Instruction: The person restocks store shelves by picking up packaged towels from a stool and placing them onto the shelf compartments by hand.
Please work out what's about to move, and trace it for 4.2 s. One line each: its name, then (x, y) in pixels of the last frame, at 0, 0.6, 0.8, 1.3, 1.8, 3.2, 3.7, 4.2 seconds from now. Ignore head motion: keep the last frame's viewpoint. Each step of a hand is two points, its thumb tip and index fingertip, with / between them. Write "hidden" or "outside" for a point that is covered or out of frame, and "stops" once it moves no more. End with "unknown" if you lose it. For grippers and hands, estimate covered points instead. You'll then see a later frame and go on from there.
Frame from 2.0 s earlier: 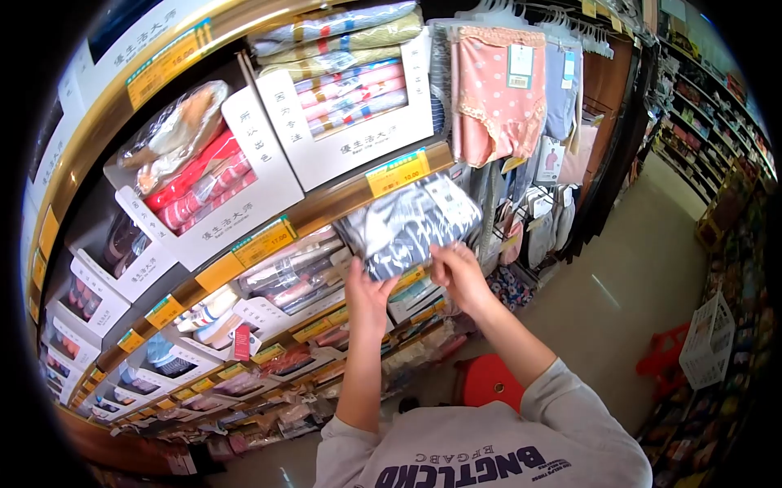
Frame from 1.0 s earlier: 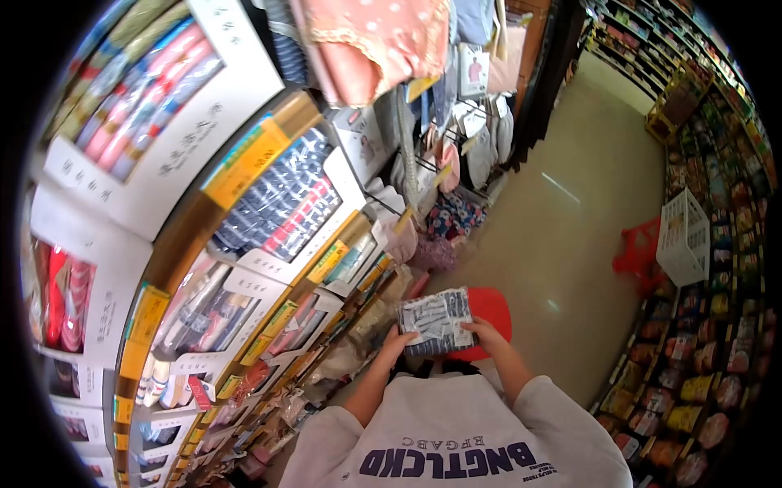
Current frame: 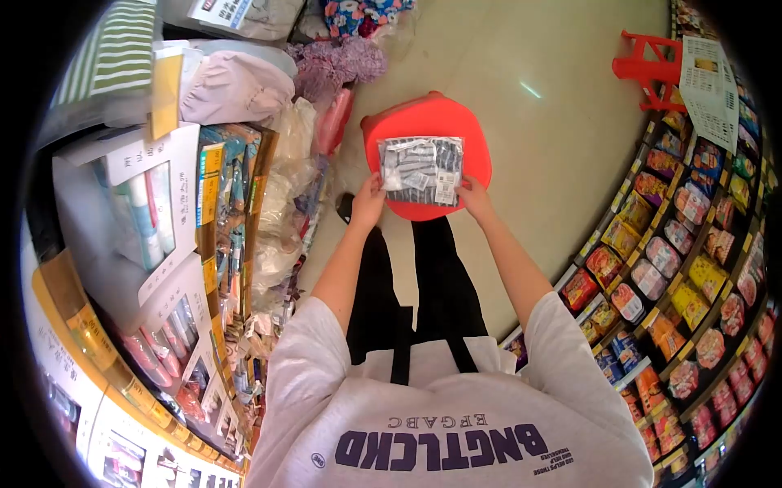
navy striped packaged towel with blue label: hidden hidden hidden hidden hidden hidden outside (511, 443)
left hand: (383, 192)/(376, 178) (337, 275)/(332, 265) (298, 288)/(300, 278) unknown
right hand: (455, 190)/(461, 180) (452, 254)/(457, 250) (423, 245)/(426, 240) unknown

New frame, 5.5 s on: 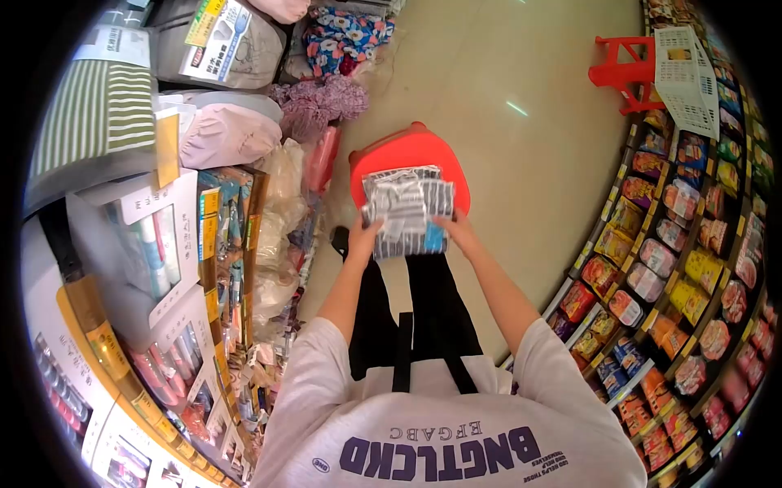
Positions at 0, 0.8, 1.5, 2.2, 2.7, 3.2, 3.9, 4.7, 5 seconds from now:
navy striped packaged towel with blue label: hidden hidden hidden hidden hidden hidden (181, 430) (402, 290) (413, 268)
left hand: (381, 223)/(372, 214) (371, 253)/(348, 236) (269, 297)/(262, 277) unknown
right hand: (435, 220)/(443, 215) (438, 228)/(450, 231) (287, 249)/(298, 244) unknown

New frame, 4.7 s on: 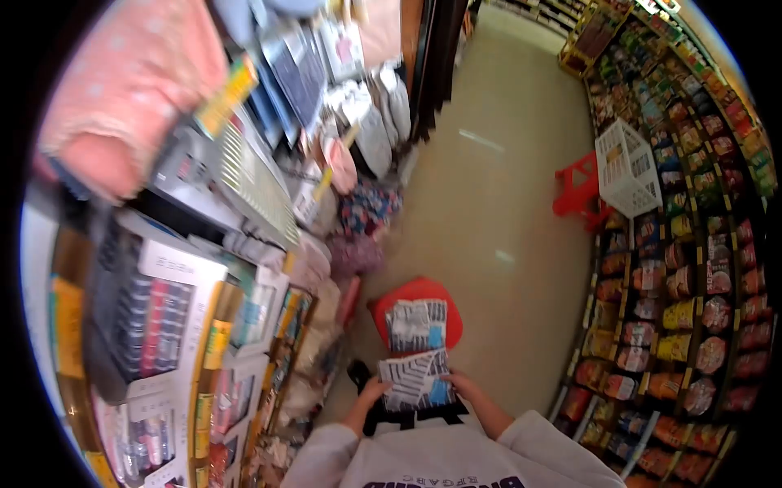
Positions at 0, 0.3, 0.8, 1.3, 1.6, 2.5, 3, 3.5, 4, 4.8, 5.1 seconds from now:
navy striped packaged towel with blue label: (417, 379) (423, 373) (418, 326) stops
navy striped packaged towel: (134, 325) (134, 325) (134, 325) (134, 325) (134, 325) (120, 323) (110, 343) (192, 348) (290, 352) (412, 386) (422, 346)
left hand: (392, 382)/(391, 376) (403, 375)/(401, 371) (397, 324)/(380, 320) (386, 388)/(379, 385) (346, 375)/(342, 370) (133, 369)/(108, 337) (133, 389)/(100, 365) (204, 420)/(201, 373) (277, 410)/(266, 380) (390, 397)/(388, 393) (401, 351)/(396, 350)
right hand: (439, 376)/(438, 369) (444, 361)/(445, 358) (435, 328)/(453, 319) (456, 369)/(463, 369) (430, 353)/(436, 353) (116, 358)/(107, 309) (107, 390)/(88, 319) (262, 404)/(222, 352) (355, 326)/(338, 310) (434, 378)/(432, 373) (441, 341)/(447, 338)

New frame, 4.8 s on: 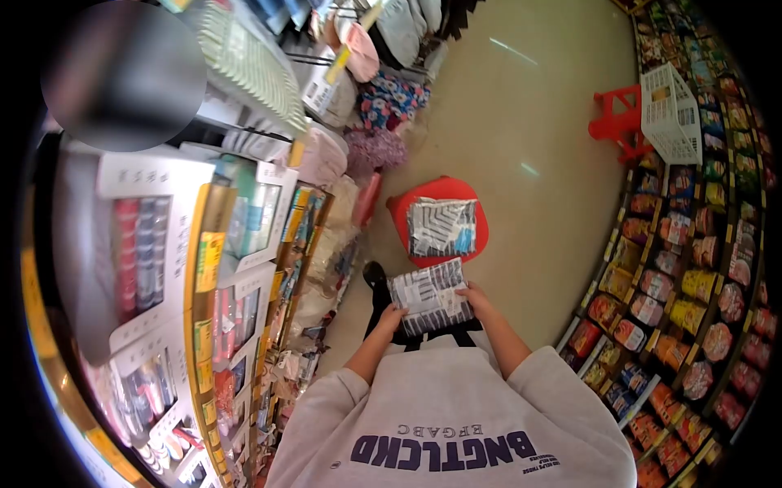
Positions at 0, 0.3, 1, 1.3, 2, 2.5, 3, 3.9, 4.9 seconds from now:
navy striped packaged towel: (431, 296) (445, 253) (442, 225) stops
pink striped packaged towel: (125, 254) (125, 254) (125, 254) (125, 254) (125, 254) (111, 255) (95, 252) (274, 253) (435, 294)
left hand: (407, 309)/(405, 303) (422, 256)/(416, 255) (420, 223)/(407, 223) (397, 267)/(388, 264) (257, 278)/(249, 262) (120, 330)/(97, 306) (95, 324)/(73, 297) (279, 366)/(287, 352) (407, 304)/(403, 293)
right hand: (456, 290)/(454, 283) (466, 249)/(472, 246) (456, 226)/(472, 225) (465, 250)/(481, 246) (287, 239)/(288, 232) (104, 316)/(94, 256) (81, 330)/(68, 271) (314, 263)/(303, 239) (462, 295)/(459, 288)

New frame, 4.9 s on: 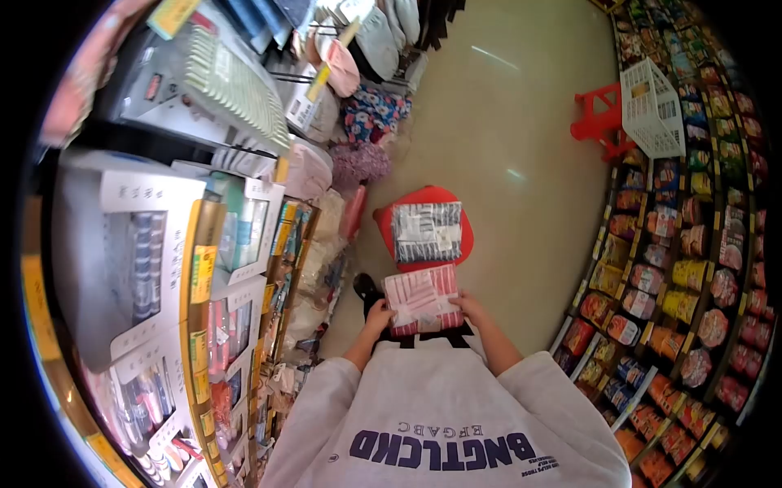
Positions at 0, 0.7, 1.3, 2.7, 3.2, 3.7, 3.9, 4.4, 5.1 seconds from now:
pink striped packaged towel: (423, 300) (428, 234) stops
blue-gray striped packaged towel: (139, 262) (139, 262) (139, 262) (114, 262) (80, 296) (230, 264) (312, 267) (375, 271) (431, 265)
left hand: (396, 312)/(392, 302) (408, 244)/(394, 238) (369, 284)/(360, 279) (95, 314)/(94, 274) (110, 384)/(69, 332) (277, 392)/(262, 368) (317, 365)/(325, 348) (319, 292)/(344, 282) (405, 269)/(400, 261)
right hand: (449, 299)/(446, 294) (450, 246)/(463, 232) (448, 274)/(452, 272) (98, 295)/(91, 250) (101, 390)/(64, 311) (304, 252)/(273, 235) (361, 263)/(341, 249) (412, 269)/(403, 260) (458, 267)/(456, 262)

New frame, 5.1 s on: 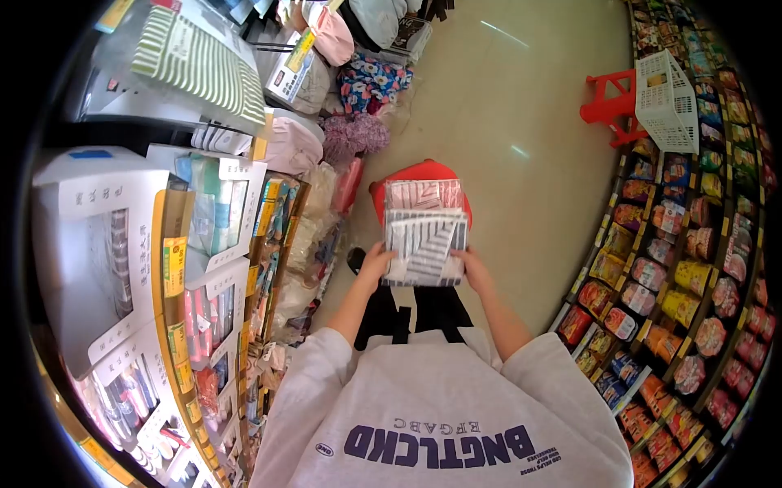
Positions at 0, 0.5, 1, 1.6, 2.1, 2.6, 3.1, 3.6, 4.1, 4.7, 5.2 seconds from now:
blue-gray striped packaged towel: (424, 248) (426, 210) stops
gray and white striped packaged towel: (112, 262) (112, 262) (112, 262) (112, 262) (112, 262) (89, 247) (94, 232) (57, 286) (69, 288) (185, 228) (298, 223)
left hand: (395, 252)/(390, 242) (395, 236)/(384, 230) (349, 298)/(344, 293) (194, 299)/(187, 282) (115, 343)/(102, 304) (89, 328)/(83, 293) (68, 312)/(79, 273) unknown
right hand: (452, 252)/(451, 245) (453, 227)/(469, 218) (445, 288)/(449, 285) (227, 275)/(220, 263) (126, 311)/(101, 281) (92, 302)/(65, 259) (96, 289)/(80, 234) unknown

